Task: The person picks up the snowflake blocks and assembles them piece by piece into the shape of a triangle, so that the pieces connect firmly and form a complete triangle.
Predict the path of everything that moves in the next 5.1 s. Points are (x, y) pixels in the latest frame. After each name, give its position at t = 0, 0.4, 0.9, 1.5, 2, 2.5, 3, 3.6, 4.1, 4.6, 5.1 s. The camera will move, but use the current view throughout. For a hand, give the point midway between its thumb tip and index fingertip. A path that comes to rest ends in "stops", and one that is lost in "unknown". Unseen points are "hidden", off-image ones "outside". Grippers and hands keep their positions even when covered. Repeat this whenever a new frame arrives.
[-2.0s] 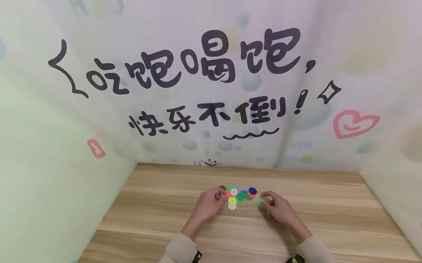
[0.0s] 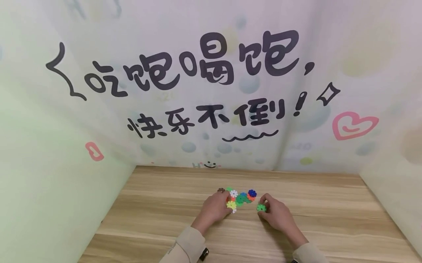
yellow snowflake block: (231, 205) (231, 205) (230, 202) (232, 200) (236, 198) (237, 199) (237, 199) (237, 200) (238, 201) (239, 204) (241, 208)
light green snowflake block: (262, 208) (261, 209) (257, 208) (253, 205) (250, 202) (247, 201) (245, 202) (244, 203) (244, 204) (245, 206) (246, 209)
left hand: (230, 206) (230, 209) (228, 203) (230, 199) (235, 199) (237, 200) (237, 201) (238, 202) (238, 202) (239, 206) (240, 209)
right hand: (259, 208) (258, 208) (256, 206) (252, 202) (249, 197) (247, 198) (246, 198) (246, 200) (246, 201) (246, 203) (247, 205)

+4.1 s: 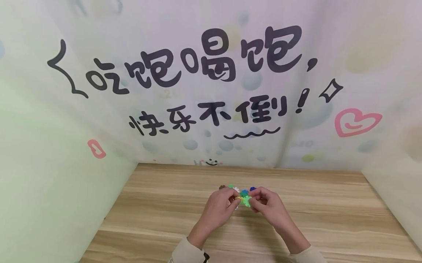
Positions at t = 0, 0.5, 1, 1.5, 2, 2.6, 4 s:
right hand: (248, 198) (248, 200) (249, 203) (248, 202) (250, 194) (253, 191) (252, 189)

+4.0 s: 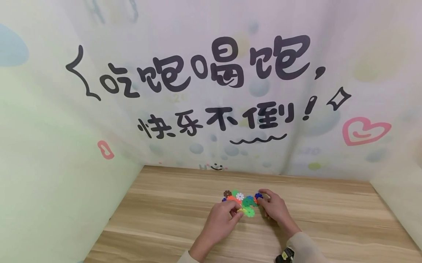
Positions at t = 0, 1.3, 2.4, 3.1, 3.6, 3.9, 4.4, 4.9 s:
dark blue snowflake block: (258, 197) (259, 199) (258, 203) (260, 206) (261, 209) (260, 209) (259, 209) (257, 211)
right hand: (257, 194) (258, 202) (257, 202) (257, 204) (259, 206) (258, 207) (258, 207) (256, 210)

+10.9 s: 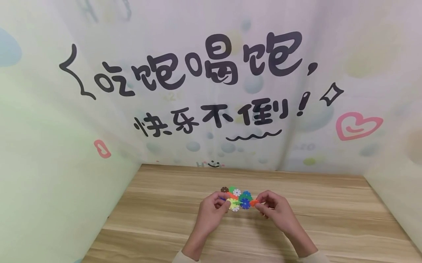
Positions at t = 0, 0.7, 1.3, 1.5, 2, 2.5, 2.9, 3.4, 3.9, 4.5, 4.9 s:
yellow snowflake block: (233, 204) (231, 205) (230, 205) (229, 205) (227, 203) (223, 203) stops
light green snowflake block: (239, 203) (237, 204) (235, 205) (235, 203) (233, 202) (229, 202) stops
dark blue snowflake block: (245, 204) (244, 205) (242, 205) (242, 204) (240, 203) stops
orange snowflake block: (255, 202) (253, 205) (251, 205) (250, 203) (248, 203) stops
left hand: (229, 199) (228, 201) (227, 201) (227, 201) (224, 199) (220, 199) stops
right hand: (255, 203) (253, 205) (251, 205) (251, 205) (248, 205) (252, 194) (250, 193) (249, 196) (248, 197) stops

